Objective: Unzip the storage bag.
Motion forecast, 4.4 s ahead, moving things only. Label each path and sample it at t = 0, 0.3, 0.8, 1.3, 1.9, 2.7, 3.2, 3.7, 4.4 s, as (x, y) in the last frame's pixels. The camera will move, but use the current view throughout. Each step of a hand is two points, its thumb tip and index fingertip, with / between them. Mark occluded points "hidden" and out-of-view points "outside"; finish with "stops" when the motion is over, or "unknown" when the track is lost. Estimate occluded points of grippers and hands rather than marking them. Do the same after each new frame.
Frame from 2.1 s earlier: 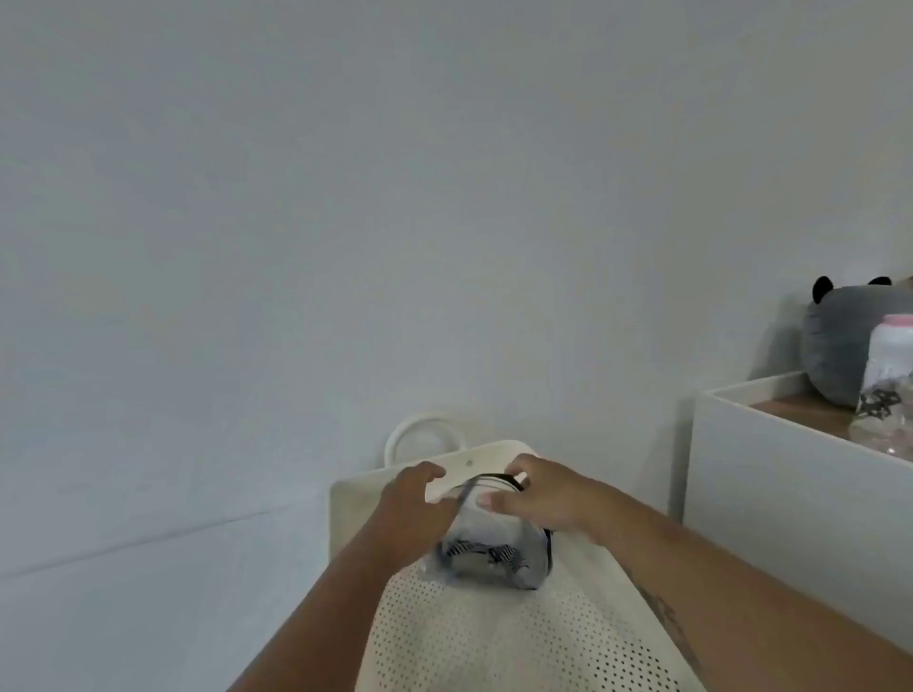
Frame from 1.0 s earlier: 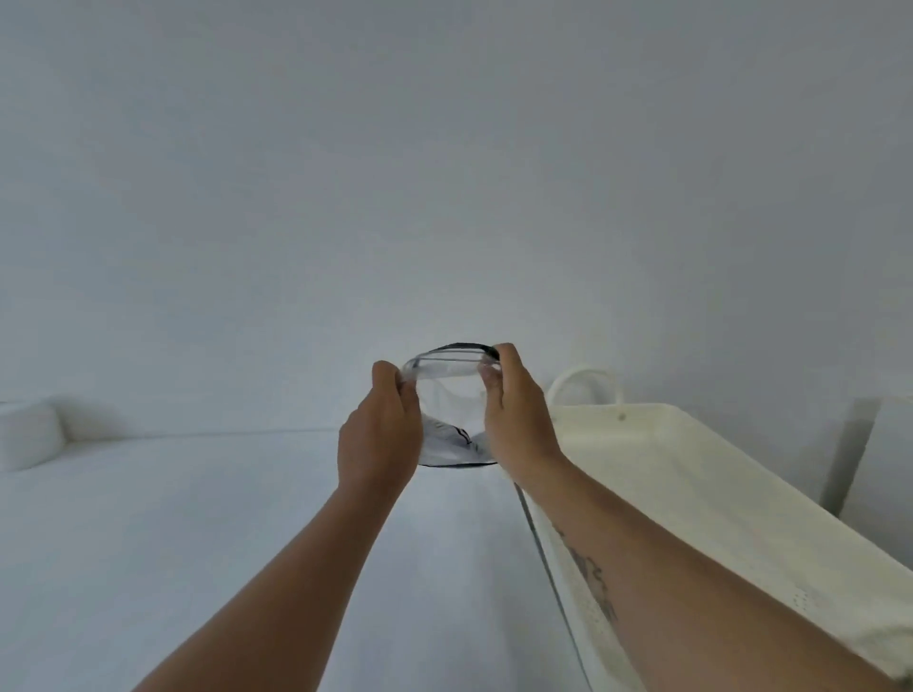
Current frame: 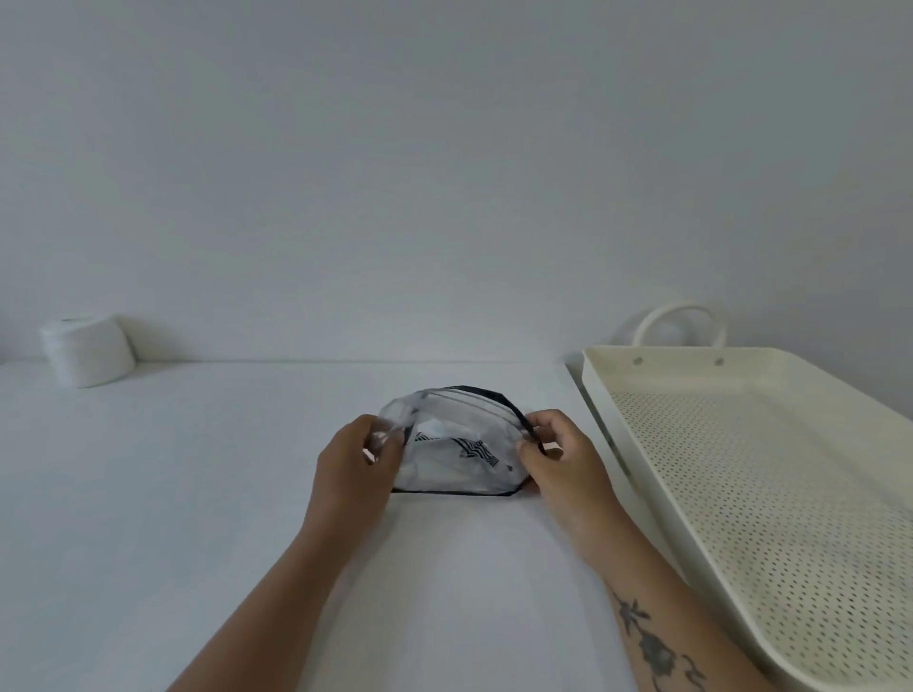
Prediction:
clear striped IKEA zip bag: (459, 444) (468, 450) (464, 449) (454, 446) (445, 448) (456, 439) (426, 413) (432, 422) (418, 438)
left hand: (398, 430)/(398, 442) (412, 443)/(424, 452) (406, 444)/(427, 449) (381, 436)/(366, 444) (416, 452)/(411, 426) (405, 431)/(377, 411) (355, 413)/(362, 405) (352, 436)/(347, 397) (431, 463)/(431, 430)
right hand: (520, 443)/(515, 428) (545, 440)/(545, 433) (531, 413)/(521, 409) (538, 431)/(530, 421) (495, 429)/(497, 410) (533, 430)/(531, 421) (498, 423)/(506, 396) (519, 425)/(504, 413) (473, 443)/(459, 435)

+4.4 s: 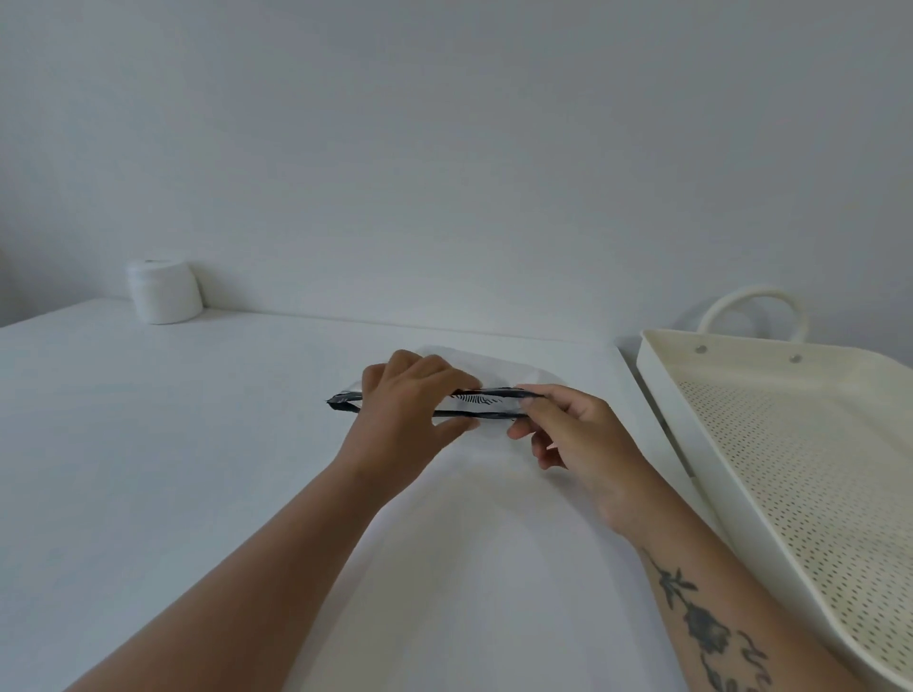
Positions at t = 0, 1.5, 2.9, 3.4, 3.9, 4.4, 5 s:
clear striped IKEA zip bag: (464, 388) (461, 403) stops
left hand: (474, 415)/(478, 382) (478, 388)/(478, 398) (488, 406)/(489, 412) (487, 410)/(489, 418) (480, 418)/(481, 421) (464, 419)/(464, 424) (467, 419)/(466, 423)
right hand: (520, 398)/(506, 390) (496, 401)/(499, 398) (495, 409)/(493, 411) (491, 412)/(493, 418) (495, 408)/(489, 415) (505, 402)/(498, 414) (500, 402)/(495, 407)

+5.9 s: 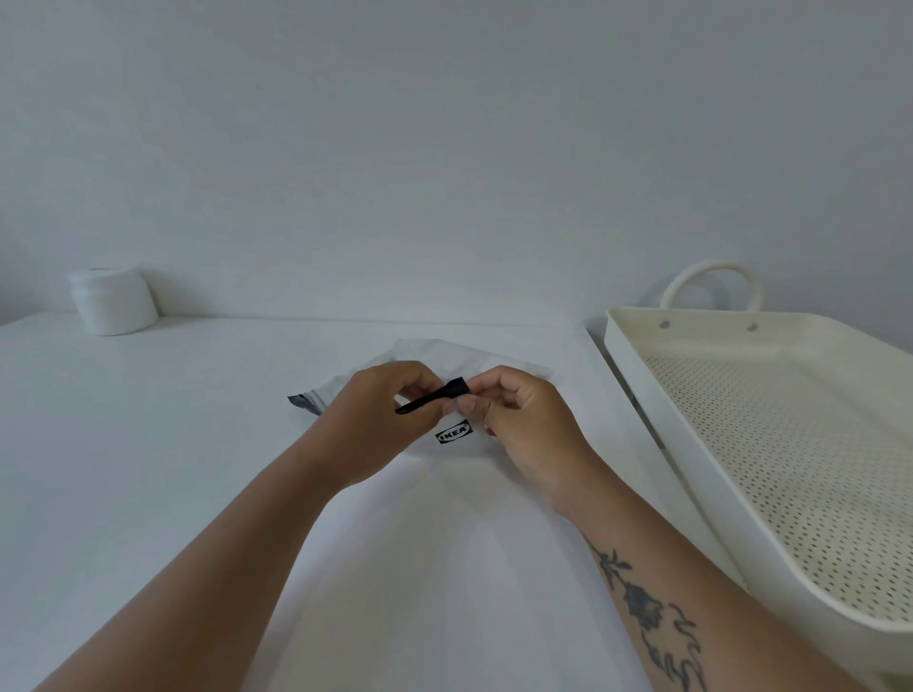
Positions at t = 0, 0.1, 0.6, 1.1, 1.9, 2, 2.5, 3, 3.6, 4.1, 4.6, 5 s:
clear striped IKEA zip bag: (434, 390) (435, 391) (440, 388) (433, 381) (445, 384) (446, 384) (455, 382) (459, 382) (464, 379) stops
left hand: (449, 401)/(450, 406) (451, 402)/(451, 408) (442, 403)/(439, 408) (437, 403)/(436, 404) (430, 404)/(431, 408) (428, 402)/(430, 407) (448, 411)/(450, 408) (441, 409)/(442, 405) (450, 406)/(445, 405) (445, 408)/(441, 409) (441, 412)/(435, 411) (428, 414)/(420, 409)
right hand: (458, 399)/(454, 394) (458, 399)/(456, 397) (479, 386)/(472, 395) (474, 391)/(472, 356) (488, 386)/(478, 389) (490, 385)/(480, 390) (477, 392)/(470, 393) (491, 395)/(482, 386) (500, 385)/(492, 390) (520, 385)/(512, 385) (493, 385)/(490, 394) (494, 389)/(496, 384)

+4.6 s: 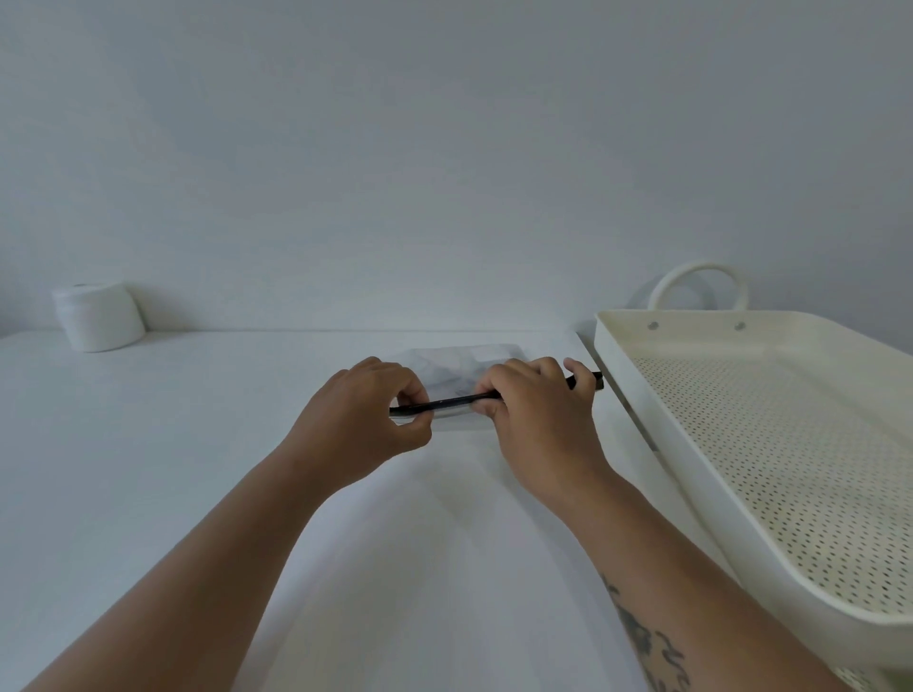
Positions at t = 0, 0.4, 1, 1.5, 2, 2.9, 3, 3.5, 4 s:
clear striped IKEA zip bag: (462, 385) (458, 387) (462, 383) (416, 384) (411, 385) (454, 379) (455, 378) (455, 379) (441, 380)
left hand: (430, 417)/(423, 417) (416, 420)/(408, 415) (405, 403)/(403, 397) (421, 408)/(420, 402) (417, 412)/(418, 411) (418, 408)/(417, 399) (416, 405)/(416, 393) (428, 420)/(424, 385) (369, 409)/(384, 395)
right hand: (481, 389)/(479, 398) (482, 393)/(485, 388) (501, 381)/(505, 388) (456, 413)/(457, 420) (458, 411)/(461, 401) (491, 388)/(491, 397) (495, 385)/(494, 397) (466, 401)/(464, 397) (512, 406)/(496, 404)

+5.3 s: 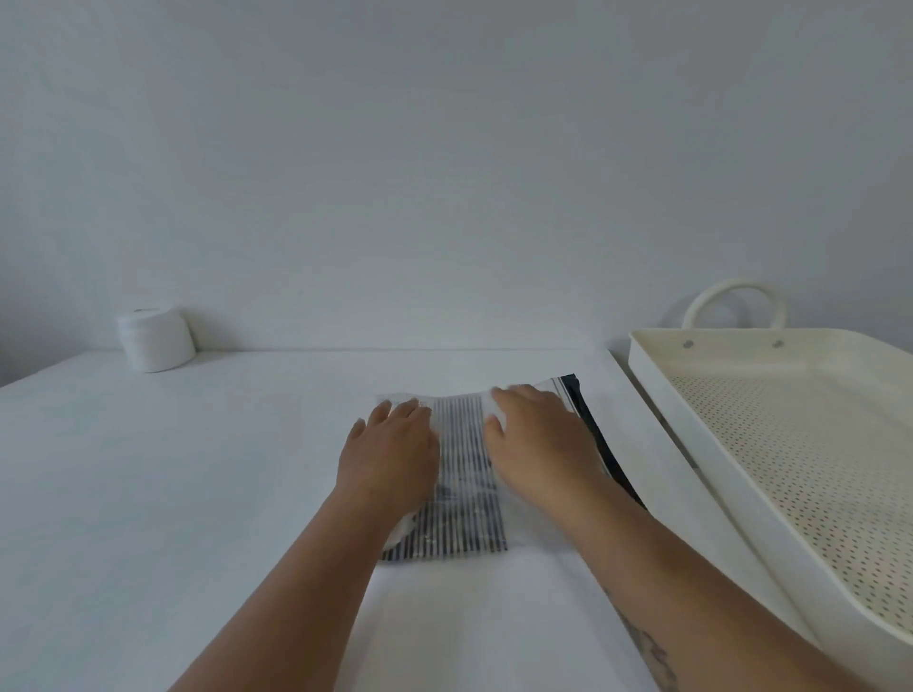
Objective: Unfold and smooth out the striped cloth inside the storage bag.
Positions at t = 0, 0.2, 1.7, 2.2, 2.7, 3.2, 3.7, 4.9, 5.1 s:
clear striped IKEA zip bag: (488, 474) (492, 476) (492, 474) (498, 472) (514, 497) (518, 503) (522, 498) (529, 537) (529, 546)
left hand: (425, 427)/(424, 401) (428, 437)/(425, 407) (434, 432)/(430, 404) (452, 457)/(433, 425) (477, 446)/(453, 413) (450, 462)/(441, 419) (454, 472)/(444, 433) (466, 547)/(445, 525) (460, 476)/(453, 436)
right hand: (495, 408)/(496, 389) (457, 418)/(452, 385) (509, 403)/(502, 367) (470, 443)/(475, 410) (505, 464)/(510, 424) (527, 467)/(524, 428) (498, 473)/(506, 432) (555, 573)/(565, 512) (547, 475)/(532, 434)

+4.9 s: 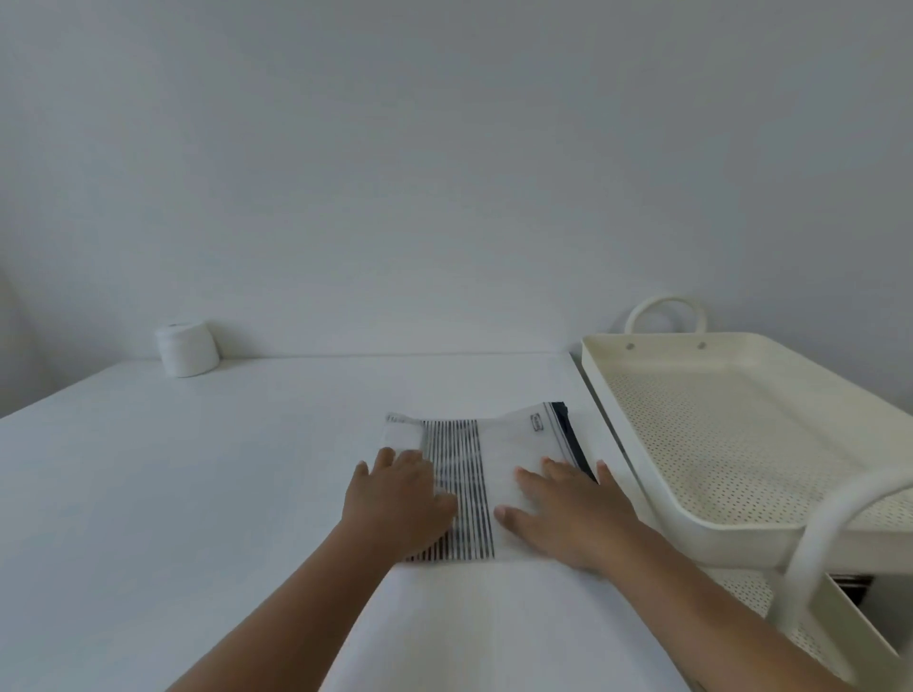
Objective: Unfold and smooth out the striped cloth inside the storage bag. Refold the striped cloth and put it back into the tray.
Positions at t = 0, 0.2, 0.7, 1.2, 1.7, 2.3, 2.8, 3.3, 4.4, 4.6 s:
clear striped IKEA zip bag: (485, 485) (485, 492) (485, 495) (488, 495) (477, 493) (479, 468) (476, 463) (475, 460) (486, 382) (500, 402)
left hand: (439, 490)/(426, 480) (436, 443)/(432, 417) (449, 459)/(424, 428) (455, 454)/(436, 420) (482, 482)/(447, 447) (458, 452)/(448, 413) (465, 471)/(440, 440) (465, 542)/(444, 482) (456, 321)/(458, 327) (459, 267)/(462, 265)
right hand: (500, 505)/(514, 471) (497, 441)/(490, 414) (452, 447)/(455, 418) (516, 444)/(530, 420) (480, 459)/(469, 434) (500, 453)/(503, 426) (494, 464)/(505, 431) (477, 519)/(479, 478) (522, 312)/(508, 317) (531, 266)/(521, 268)

